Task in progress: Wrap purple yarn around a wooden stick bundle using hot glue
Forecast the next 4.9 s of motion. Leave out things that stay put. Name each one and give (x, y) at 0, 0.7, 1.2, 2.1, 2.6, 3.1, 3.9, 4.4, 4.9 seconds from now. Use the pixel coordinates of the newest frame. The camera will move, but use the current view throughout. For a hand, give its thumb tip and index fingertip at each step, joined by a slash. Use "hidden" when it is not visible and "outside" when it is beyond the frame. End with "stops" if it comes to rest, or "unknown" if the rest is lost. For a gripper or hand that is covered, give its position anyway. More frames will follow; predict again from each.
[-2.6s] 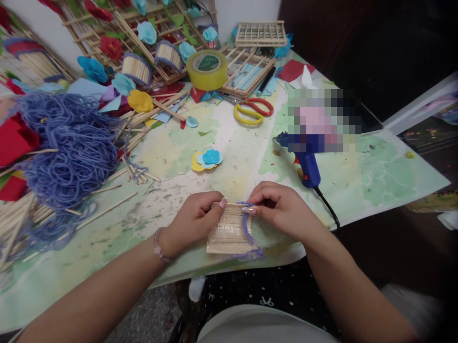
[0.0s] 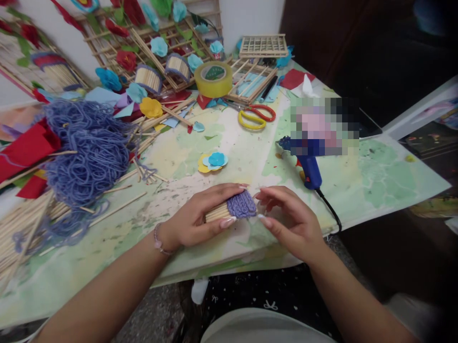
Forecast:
wooden stick bundle with purple yarn: (231, 209) (233, 208) (234, 210) (232, 204) (213, 189) (199, 187) hidden hidden hidden
left hand: (231, 225)/(251, 192) (232, 225)/(253, 191) (234, 228)/(255, 193) (235, 221)/(246, 185) (226, 199)/(219, 167) (200, 178)/(199, 161) unknown
right hand: (261, 216)/(261, 191) (257, 220)/(252, 198) (258, 217)/(253, 195) (273, 194)/(254, 182) (252, 196)/(249, 169) (199, 221)/(205, 214) unknown

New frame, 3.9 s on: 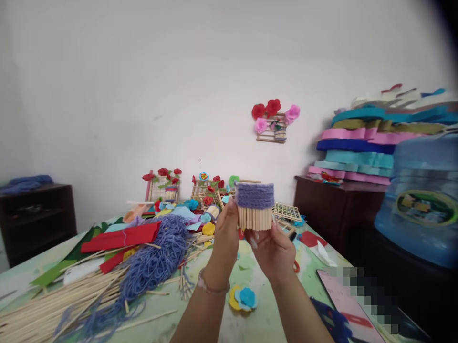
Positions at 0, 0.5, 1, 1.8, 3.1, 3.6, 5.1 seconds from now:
wooden stick bundle with purple yarn: (255, 206) (255, 208) (248, 211) (256, 211) (261, 212) (256, 216) (260, 224)
left hand: (236, 197)/(247, 196) (242, 200)/(251, 208) (238, 199)/(240, 213) (240, 198)/(239, 204) (260, 212)/(247, 206) (249, 205)/(252, 212) (253, 220)/(256, 228)
right hand: (272, 219)/(263, 220) (253, 224)/(258, 232) unknown

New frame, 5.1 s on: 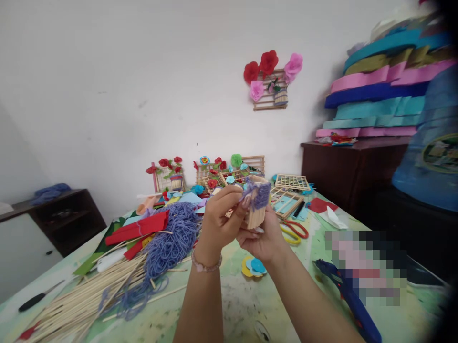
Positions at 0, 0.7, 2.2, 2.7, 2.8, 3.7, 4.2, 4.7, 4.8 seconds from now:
wooden stick bundle with purple yarn: (256, 203) (265, 201) (270, 201) (251, 207) (251, 207) (253, 208) (261, 200) (249, 205) (248, 203)
left hand: (246, 201)/(250, 208) (238, 188)/(237, 206) unknown
right hand: (249, 196)/(251, 208) (248, 203)/(256, 203) (251, 205)/(264, 211) (245, 204)/(250, 211) (244, 205)/(250, 211) (242, 206)/(250, 213) (253, 202)/(259, 208) (253, 198)/(251, 208) (254, 198)/(252, 208)

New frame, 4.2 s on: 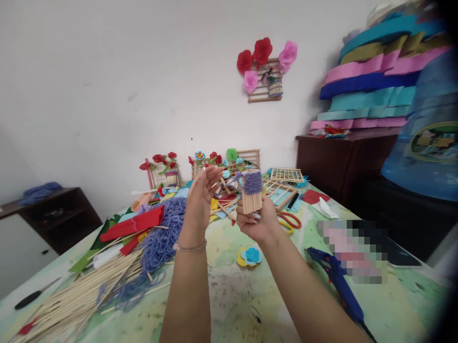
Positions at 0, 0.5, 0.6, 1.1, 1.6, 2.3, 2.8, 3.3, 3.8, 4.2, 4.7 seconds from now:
wooden stick bundle with purple yarn: (251, 191) (238, 196) (238, 194) (241, 189) (243, 187) (239, 189) (234, 191) (220, 200) (220, 222) (230, 255) (230, 255)
left hand: (207, 171)/(217, 169) (219, 169)/(246, 179) (217, 169)/(246, 179) (225, 177)/(228, 181) (228, 179)/(229, 185) (221, 179)/(222, 189) (242, 183)/(232, 177) (202, 174)/(204, 196) (224, 202)/(219, 214) (213, 194)/(215, 201) (239, 190)/(235, 195)
right hand: (246, 194)/(251, 200) (246, 191)/(244, 200) (248, 190)/(245, 200) (257, 188)/(251, 198) (259, 185)/(253, 197) (257, 187)/(251, 200) (248, 184)/(244, 199) (229, 192)/(231, 208) (242, 202)/(241, 209) (243, 206)/(248, 212) (238, 198)/(245, 208)

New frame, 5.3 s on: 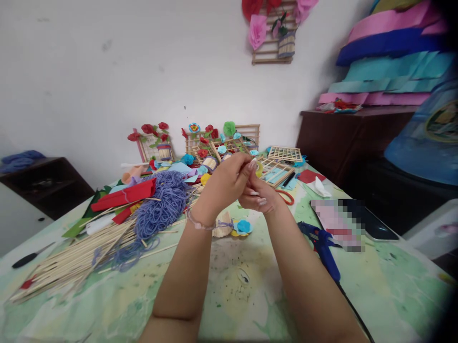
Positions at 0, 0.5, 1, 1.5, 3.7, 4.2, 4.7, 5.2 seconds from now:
left hand: (253, 163)/(252, 169) (244, 158)/(241, 166) (241, 160)/(238, 169) (227, 152)/(225, 161) (96, 151)/(123, 147) (105, 151)/(116, 146) (230, 181)/(228, 182) (213, 216)/(217, 207)
right hand: (251, 159)/(252, 192) (245, 156)/(247, 188) (241, 158)/(240, 184) (241, 158)/(239, 184) unknown

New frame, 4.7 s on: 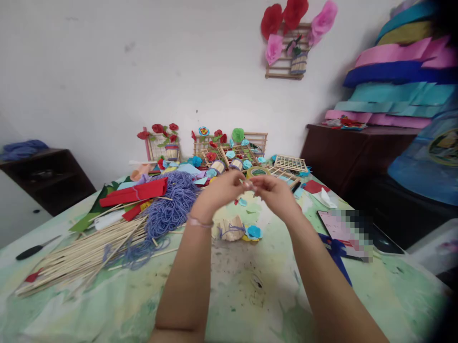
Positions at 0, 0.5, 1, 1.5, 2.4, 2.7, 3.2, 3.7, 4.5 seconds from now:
wooden stick bundle with purple yarn: (232, 230) (232, 229) (230, 230) (225, 228) (237, 186) (229, 198) stops
bright blue paper flower: (254, 232) (250, 234) (247, 233) (247, 234) (248, 234) (248, 234) (248, 234) (238, 212) (248, 235)
left hand: (250, 185)/(247, 185) (226, 218)/(228, 209) (227, 222)/(233, 216) (224, 212)/(228, 211) (221, 204)/(223, 211) (223, 204)/(224, 211) (224, 202)/(224, 211) (236, 209)/(235, 211) (243, 238)/(242, 224)
right hand: (252, 191)/(246, 186) (250, 228)/(254, 227) (248, 230)/(249, 224) (238, 232)/(232, 229) (244, 182)/(244, 181) (256, 183)/(258, 181) (247, 184)/(248, 184) (245, 219)/(244, 219) (250, 234)/(252, 235)

